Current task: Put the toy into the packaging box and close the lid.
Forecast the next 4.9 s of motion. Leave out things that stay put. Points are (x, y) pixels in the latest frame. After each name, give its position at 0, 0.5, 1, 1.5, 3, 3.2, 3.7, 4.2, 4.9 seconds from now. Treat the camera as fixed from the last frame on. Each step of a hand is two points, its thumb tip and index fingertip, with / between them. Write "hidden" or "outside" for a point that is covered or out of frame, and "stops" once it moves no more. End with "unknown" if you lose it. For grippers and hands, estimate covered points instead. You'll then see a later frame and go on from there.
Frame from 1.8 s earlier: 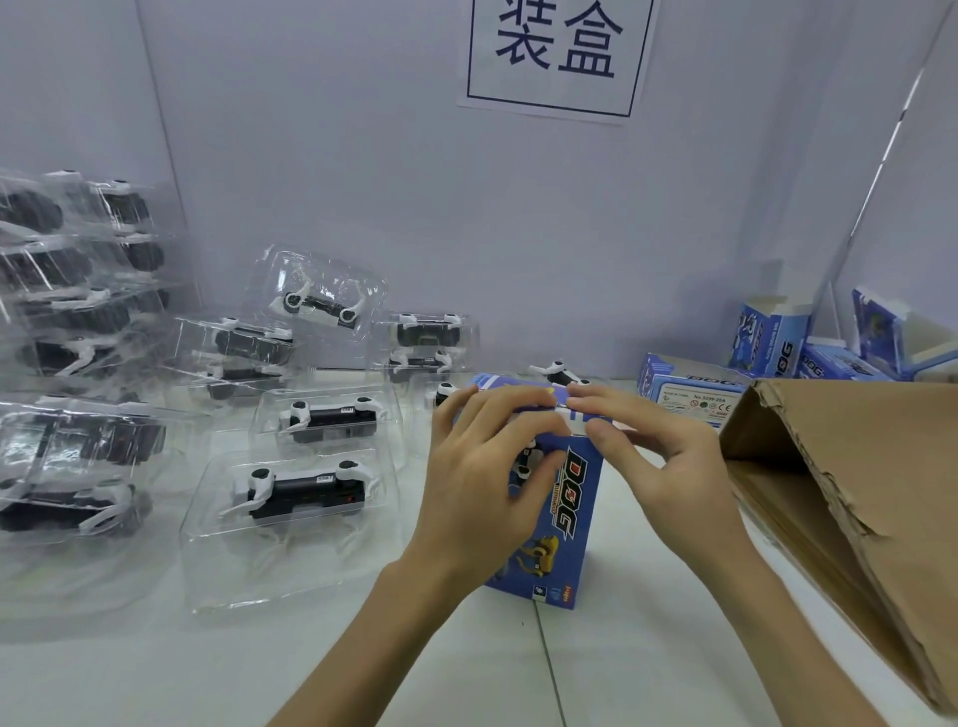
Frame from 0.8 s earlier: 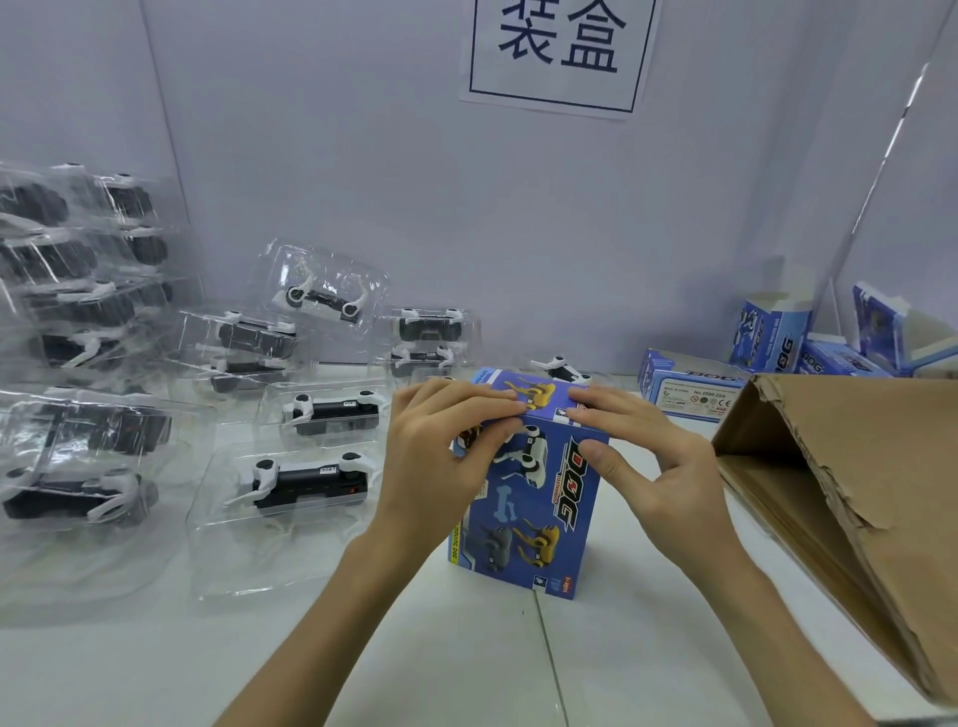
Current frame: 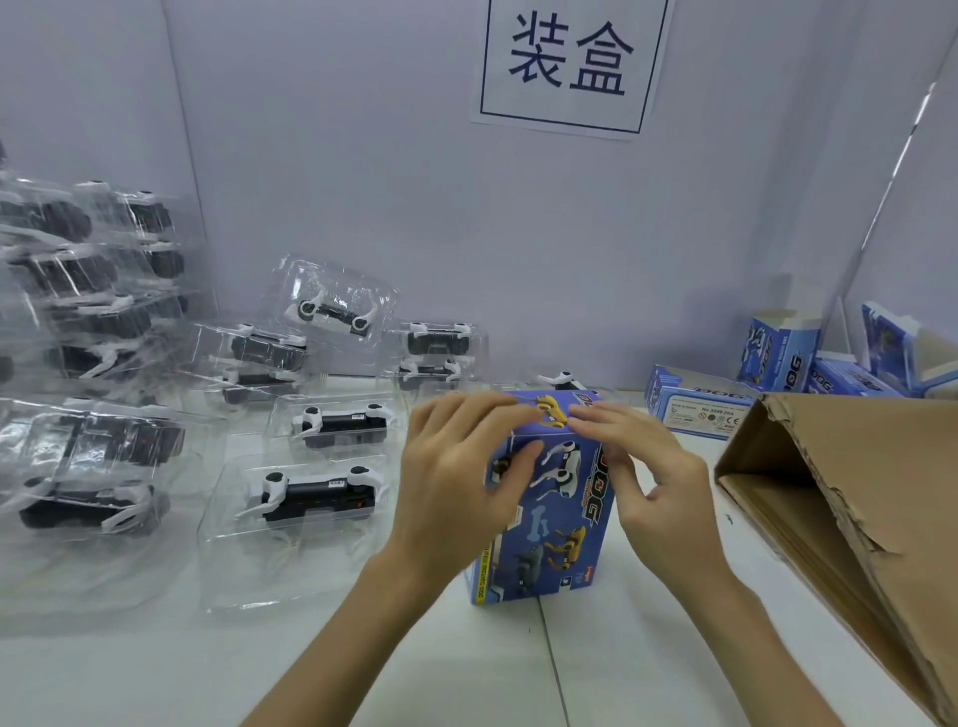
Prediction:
blue DOG toy box: (539, 502) (542, 501) (575, 496) (650, 413) hidden hidden hidden hidden hidden
blue DOG toy box: (700, 403) (700, 403) (700, 403) hidden hidden hidden (572, 333) (438, 389) (447, 380)
left hand: (529, 430)/(529, 417) (534, 467)/(494, 396) (529, 550)/(537, 463) (517, 522)/(508, 442) unknown
right hand: (607, 448)/(572, 419) (614, 435)/(582, 424) (670, 436)/(619, 443) (735, 417)/(702, 425) unknown

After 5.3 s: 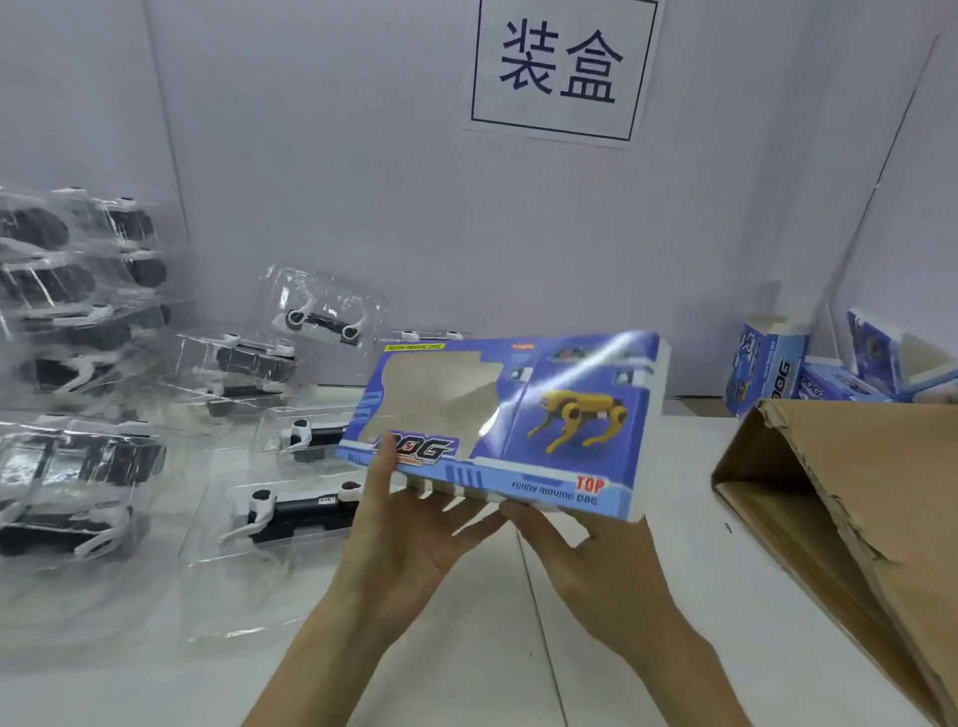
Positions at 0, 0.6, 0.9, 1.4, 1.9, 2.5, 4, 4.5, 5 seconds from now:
blue DOG toy box: (486, 423) (487, 372) (513, 407) (503, 410) (356, 344) (360, 354) (441, 367) (459, 371) (489, 386)
robot dog toy in clear tray: hidden hidden hidden hidden (474, 423) (549, 532) hidden (596, 367) (577, 361)
left hand: (409, 427)/(465, 437) (449, 402)/(511, 413) (451, 416)/(510, 424) (432, 412)/(489, 420) (293, 393)/(383, 381) (296, 399)/(382, 394) (388, 395)/(435, 405) (401, 410)/(473, 409) (455, 430)/(525, 508)
right hand: (508, 496)/(512, 448) (560, 420)/(551, 349) (594, 355)/(590, 349) (620, 364)/(593, 369) (498, 448)/(494, 419) (516, 561)/(540, 503) (502, 432)/(482, 354) (717, 257)/(675, 240) (566, 419)/(557, 402)

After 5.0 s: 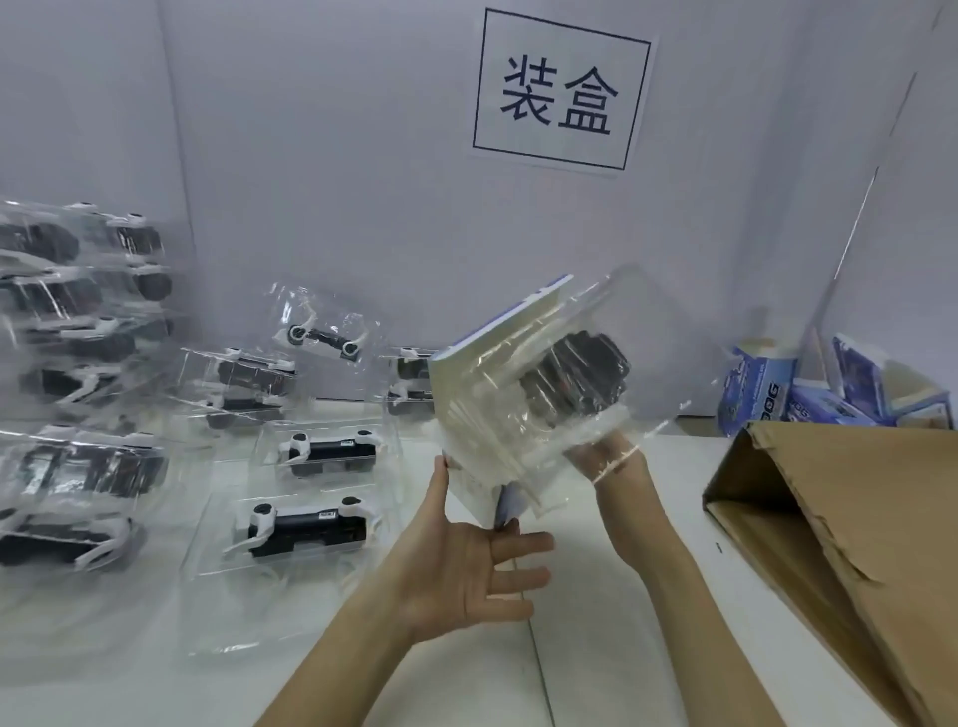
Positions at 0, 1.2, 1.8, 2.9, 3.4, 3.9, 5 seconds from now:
blue DOG toy box: (486, 405) (527, 501) (526, 505) (524, 509) (529, 528) (526, 534) (521, 541)
robot dog toy in clear tray: (572, 382) (553, 370) (525, 430) (534, 432) (534, 443) hidden hidden
left hand: (453, 448)/(520, 526) (522, 510)/(479, 459) (521, 513)/(482, 456) (525, 455)/(517, 442) (488, 458)/(511, 437) (480, 459)/(513, 443) (476, 474)/(484, 446)
right hand: (561, 438)/(552, 421) (676, 286)/(696, 219) (523, 378)/(503, 379) (574, 408)/(562, 389) (582, 428)/(596, 393) (571, 430)/(581, 463) (532, 440)/(505, 433)

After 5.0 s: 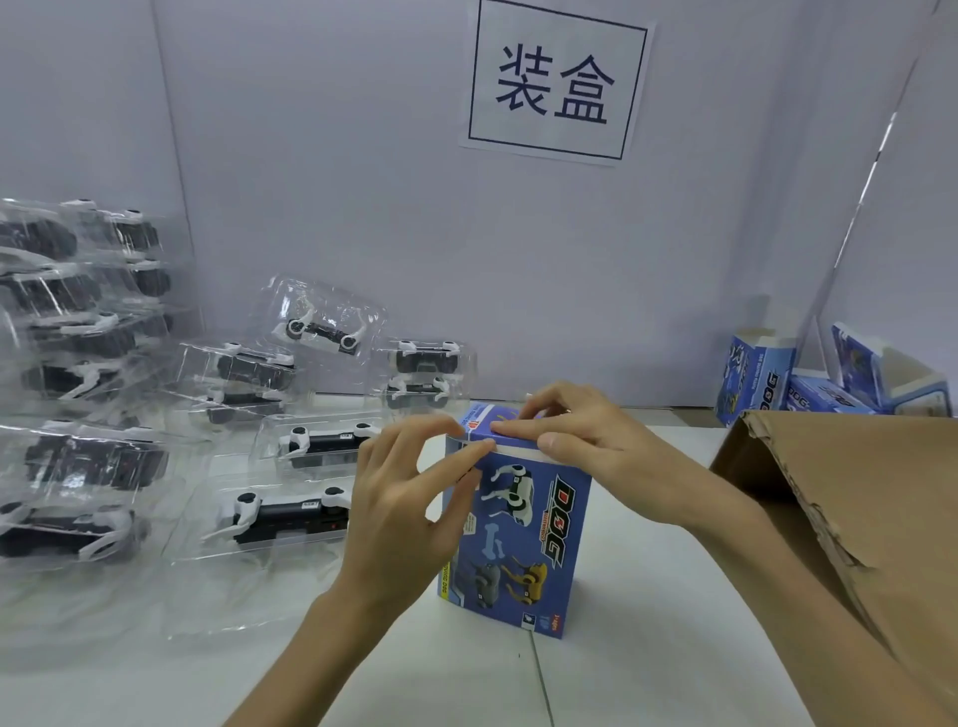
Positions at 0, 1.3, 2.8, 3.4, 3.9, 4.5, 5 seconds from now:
blue DOG toy box: (513, 528) (526, 531) (516, 516) (558, 520) (565, 514) (575, 506) (618, 422)
robot dog toy in clear tray: hidden hidden (509, 480) (555, 503) (567, 503) (582, 503) (641, 399)
left hand: (469, 462)/(477, 435) (527, 468)/(549, 458) (547, 584)/(536, 489) (502, 506)/(471, 433) unknown
right hand: (524, 428)/(497, 422) (581, 463)/(549, 426) (609, 517)/(577, 495) (626, 562)/(625, 516) unknown

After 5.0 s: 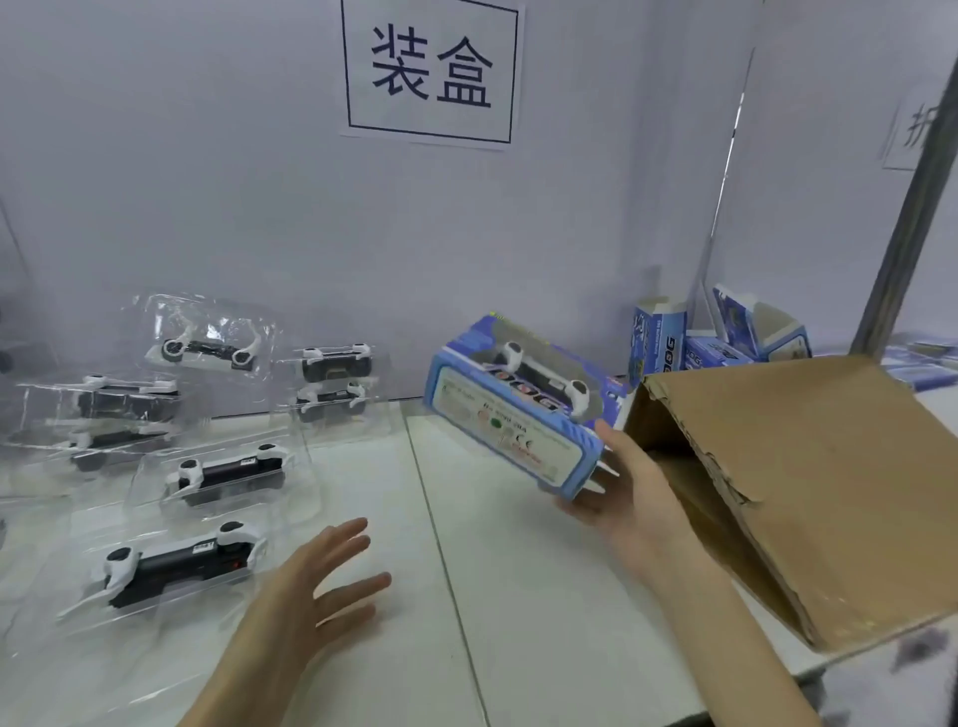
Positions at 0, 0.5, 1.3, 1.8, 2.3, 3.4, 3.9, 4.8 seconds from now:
blue DOG toy box: (524, 405) (907, 468) hidden hidden hidden hidden hidden hidden
blue DOG toy box: (759, 327) (759, 327) (759, 327) hidden hidden (366, 430) (434, 400) (371, 398)
blue DOG toy box: (657, 342) (657, 342) (629, 323) (515, 319) stops
left hand: (337, 533)/(368, 521) (392, 581)/(424, 574) (465, 513)/(459, 550) unknown
right hand: (587, 423)/(559, 434) (637, 453)/(646, 431) (594, 340)/(632, 306) unknown

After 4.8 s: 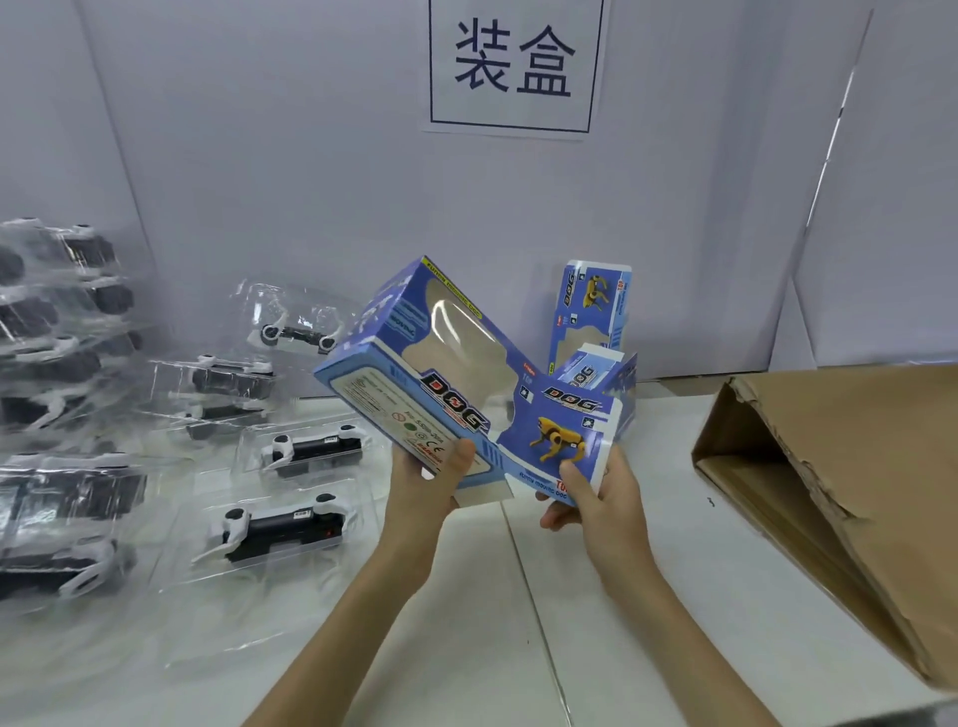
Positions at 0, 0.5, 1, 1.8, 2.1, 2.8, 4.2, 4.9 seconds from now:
blue DOG toy box: (449, 387) (349, 373) (323, 361) (329, 374) (306, 370) (368, 381) (491, 398) (507, 479)
robot dog toy in clear tray: (280, 532) (280, 532) (280, 532) (412, 616) (481, 541) (511, 450) (531, 434) (506, 412)
left hand: (469, 441)/(439, 416) (373, 394)/(397, 416) (278, 366)/(369, 356) (263, 389)/(364, 384) (244, 392)/(343, 379) (338, 389)/(416, 386) (414, 412)/(503, 500) (503, 495)/(457, 407)
right hand: (562, 456)/(568, 437) (479, 534)/(470, 509) (368, 572)/(359, 524) (477, 687)/(459, 569) (529, 614)/(490, 511) (487, 503)/(509, 412) (515, 415)/(530, 357) (542, 359)/(535, 317)

